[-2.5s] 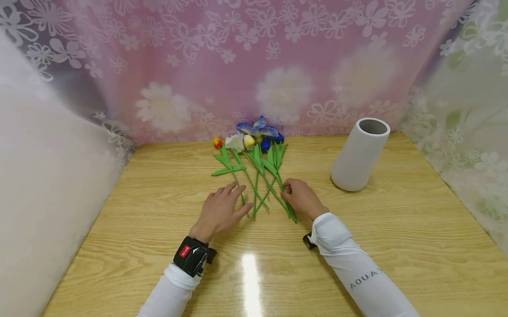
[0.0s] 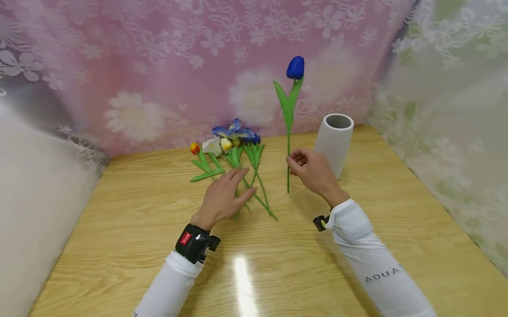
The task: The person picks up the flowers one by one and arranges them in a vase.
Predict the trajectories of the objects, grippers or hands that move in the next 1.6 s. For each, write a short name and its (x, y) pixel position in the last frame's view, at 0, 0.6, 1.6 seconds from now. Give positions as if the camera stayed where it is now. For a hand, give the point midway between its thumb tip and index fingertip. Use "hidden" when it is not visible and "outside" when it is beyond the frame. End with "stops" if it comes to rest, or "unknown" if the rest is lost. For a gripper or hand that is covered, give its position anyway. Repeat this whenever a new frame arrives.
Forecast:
blue tulip: (289, 128) (315, 100) (390, 49)
left hand: (255, 178) (274, 163) (307, 140)
right hand: (290, 160) (311, 136) (361, 88)

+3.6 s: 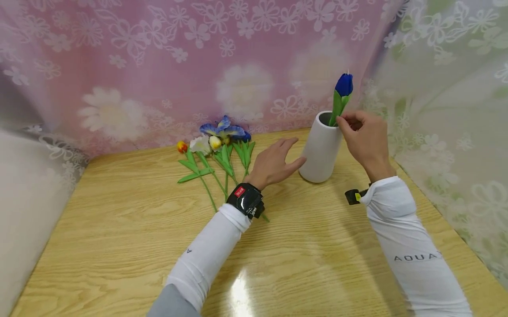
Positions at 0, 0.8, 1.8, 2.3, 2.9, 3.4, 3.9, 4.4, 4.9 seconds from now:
blue tulip: (334, 118) (323, 120) stops
blue tulip: (248, 163) (248, 163) (248, 163) (248, 163) (248, 163) (248, 163) (236, 164) stops
left hand: (305, 148) (268, 154) (239, 169) (233, 174) (231, 176) (227, 176) stops
right hand: (341, 118) (304, 133) (261, 170) (256, 179) (252, 182) stops

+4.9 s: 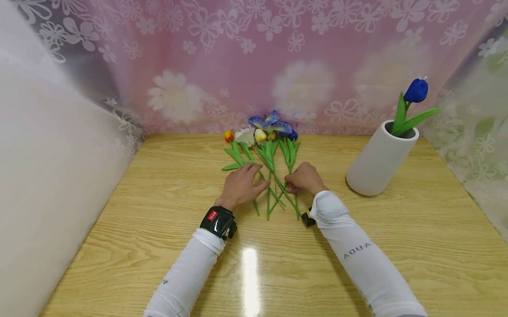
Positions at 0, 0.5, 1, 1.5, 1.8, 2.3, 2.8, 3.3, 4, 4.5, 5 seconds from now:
blue tulip: (292, 163) (298, 156) (310, 139) (321, 130) (332, 122) (352, 109) (385, 96) (437, 80) outside outside (474, 85)
left hand: (269, 174) (270, 172) (274, 171) (280, 170) (287, 168) (301, 164) (313, 160) (324, 157) (336, 153) (344, 155) (341, 159)
right hand: (291, 182) (295, 175) (306, 161) (315, 153) (324, 149) (343, 140) (368, 127) (398, 114) (463, 91) (471, 96) (439, 110)

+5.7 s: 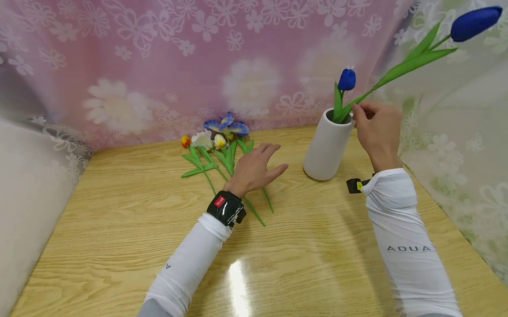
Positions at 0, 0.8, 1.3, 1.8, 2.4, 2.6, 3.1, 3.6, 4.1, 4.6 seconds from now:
blue tulip: (379, 84) (351, 107) stops
blue tulip: (265, 190) (265, 190) (265, 190) (265, 190) (265, 190) (265, 190) (265, 190) (265, 190) (240, 161) (250, 156)
left hand: (287, 156) (283, 158) (274, 160) (260, 161) (244, 166) (241, 167) (235, 170) stops
right hand: (356, 106) (352, 117) (331, 122) (300, 142) (272, 163) (268, 168) (266, 178) (263, 182) (264, 185) (270, 174)

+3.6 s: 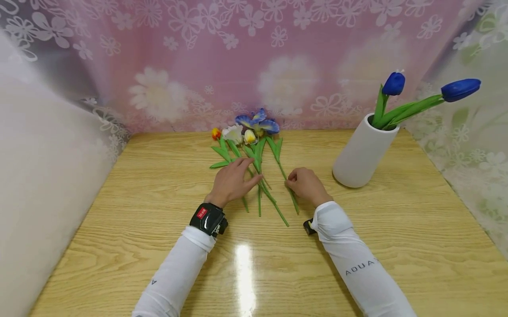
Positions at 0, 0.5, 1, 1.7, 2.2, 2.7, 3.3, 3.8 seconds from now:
blue tulip: (278, 159) (278, 159) (288, 155) (295, 143) (309, 120) (333, 95) (379, 74) (455, 47)
left hand: (261, 168) (260, 168) (261, 167) (268, 166) (277, 164) (291, 165) (306, 159) (319, 155)
right hand: (290, 182) (291, 186) (298, 175) (302, 167) (311, 154) (327, 136) (361, 117) (409, 94)

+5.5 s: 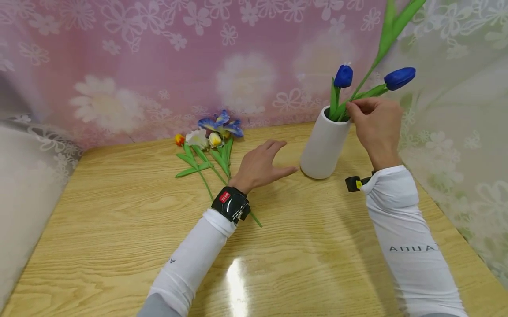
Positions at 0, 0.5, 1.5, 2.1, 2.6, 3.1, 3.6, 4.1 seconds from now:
blue tulip: (376, 62) (359, 95) (351, 104) stops
left hand: (294, 156) (286, 160) (256, 166) (236, 172) (225, 176) (221, 177) (218, 177) (217, 178)
right hand: (353, 102) (344, 111) (290, 147) (260, 166) (242, 173) (233, 174) (229, 177) (232, 179)

